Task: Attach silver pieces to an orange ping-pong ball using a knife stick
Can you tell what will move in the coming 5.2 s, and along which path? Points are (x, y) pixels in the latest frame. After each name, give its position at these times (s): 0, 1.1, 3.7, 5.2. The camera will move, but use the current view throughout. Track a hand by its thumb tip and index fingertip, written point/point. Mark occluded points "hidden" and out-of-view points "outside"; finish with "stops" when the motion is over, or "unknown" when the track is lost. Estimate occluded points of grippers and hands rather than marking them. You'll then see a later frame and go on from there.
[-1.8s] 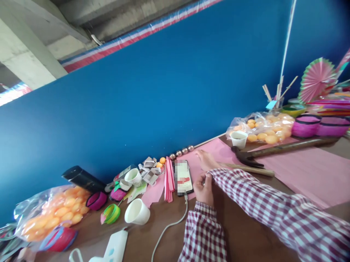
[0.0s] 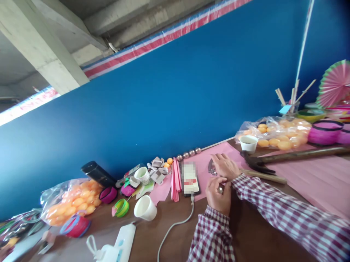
orange ping-pong ball with silver studs: (220, 188) (217, 186) (217, 186) (208, 180)
left hand: (229, 183)/(230, 181) (221, 181)/(223, 182) (212, 178)/(213, 176) (203, 177)/(204, 172)
right hand: (217, 163)/(210, 157) (215, 170)/(210, 170) (215, 169)/(212, 164) (218, 168)/(212, 169)

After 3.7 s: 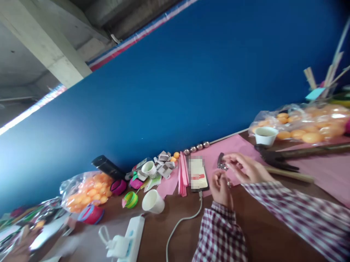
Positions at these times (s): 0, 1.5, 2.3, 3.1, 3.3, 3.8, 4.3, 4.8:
orange ping-pong ball with silver studs: (227, 183) (218, 176) (222, 173) (223, 170) stops
left hand: (222, 174)/(224, 173) (212, 173)/(213, 168) (219, 172)/(215, 167) (224, 172)/(218, 165) stops
right hand: (226, 165)/(222, 160) (228, 163)/(222, 164) (233, 164)/(228, 164) (229, 172)/(230, 173) (230, 172)/(230, 173) stops

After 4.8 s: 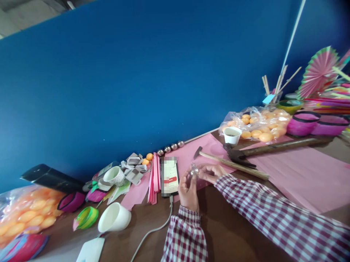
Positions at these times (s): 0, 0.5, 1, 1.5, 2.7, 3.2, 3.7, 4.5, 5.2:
orange ping-pong ball with silver studs: (194, 172) (194, 173) (195, 173) (194, 173) (193, 174) (192, 173) (190, 172) (185, 172) (187, 173)
small hammer with light wooden handle: (230, 164) (230, 164) (230, 164) (230, 164) (230, 164) (230, 164) (233, 164) (234, 169) (234, 165)
left hand: (195, 176)/(190, 167) (195, 176)/(190, 168) (196, 176)/(191, 168) (195, 176)/(191, 168) (191, 175)/(191, 170) (194, 175)/(188, 169) (191, 175)/(186, 169) (190, 175)/(181, 168) (188, 175)/(183, 167)
right hand: (198, 175)/(200, 178) (198, 176)/(198, 172) (198, 175)/(194, 167) (198, 176)/(194, 168) (198, 179)/(193, 170) (210, 169)/(202, 158) (220, 159)/(218, 159) (224, 167)/(212, 160) (225, 165)/(216, 154)

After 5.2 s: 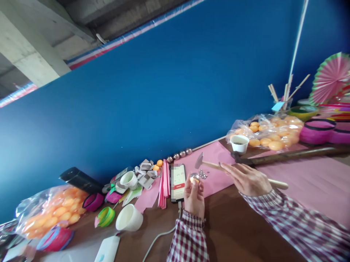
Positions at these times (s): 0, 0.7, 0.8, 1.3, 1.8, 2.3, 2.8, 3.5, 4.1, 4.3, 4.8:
small hammer with light wooden handle: (240, 173) (236, 179) (237, 179) (237, 180) (236, 179) (237, 176) (237, 178) (238, 175) (236, 178) (236, 178) (249, 166)
right hand: (231, 172)/(221, 162) (227, 176)/(216, 167) (226, 177)/(215, 168) (226, 177)/(216, 167) (226, 177)/(215, 168) (227, 174)/(218, 165) (225, 176)/(216, 166) (228, 173)/(219, 164) (227, 176)/(216, 167) (226, 176)/(216, 167) (236, 165)/(226, 157)

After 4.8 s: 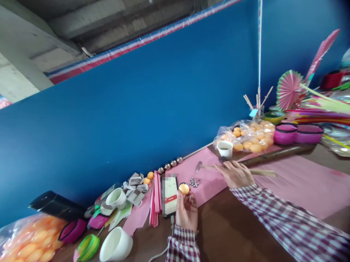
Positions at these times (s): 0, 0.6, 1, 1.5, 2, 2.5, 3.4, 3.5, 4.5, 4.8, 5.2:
orange ping-pong ball with silver studs: (184, 188) (184, 189) (184, 194) (185, 194) (187, 193) (192, 195) (190, 192) (190, 192) (187, 191) stops
small hammer with light wooden handle: (235, 170) (233, 175) (231, 180) (231, 180) (231, 180) (231, 180) (231, 180) (231, 180) (234, 180) (230, 182) (230, 180)
left hand: (181, 192)/(184, 187) (183, 193)/(185, 187) (181, 192)/(182, 187) (179, 193)/(182, 188) (183, 193)/(180, 186) (187, 192)/(187, 189) stops
right hand: (223, 170)/(214, 164) (220, 173)/(216, 170) (221, 175)/(218, 175) (199, 178)/(199, 181) (203, 179)/(201, 180) (201, 179)/(199, 178) (208, 173)/(203, 170) unknown

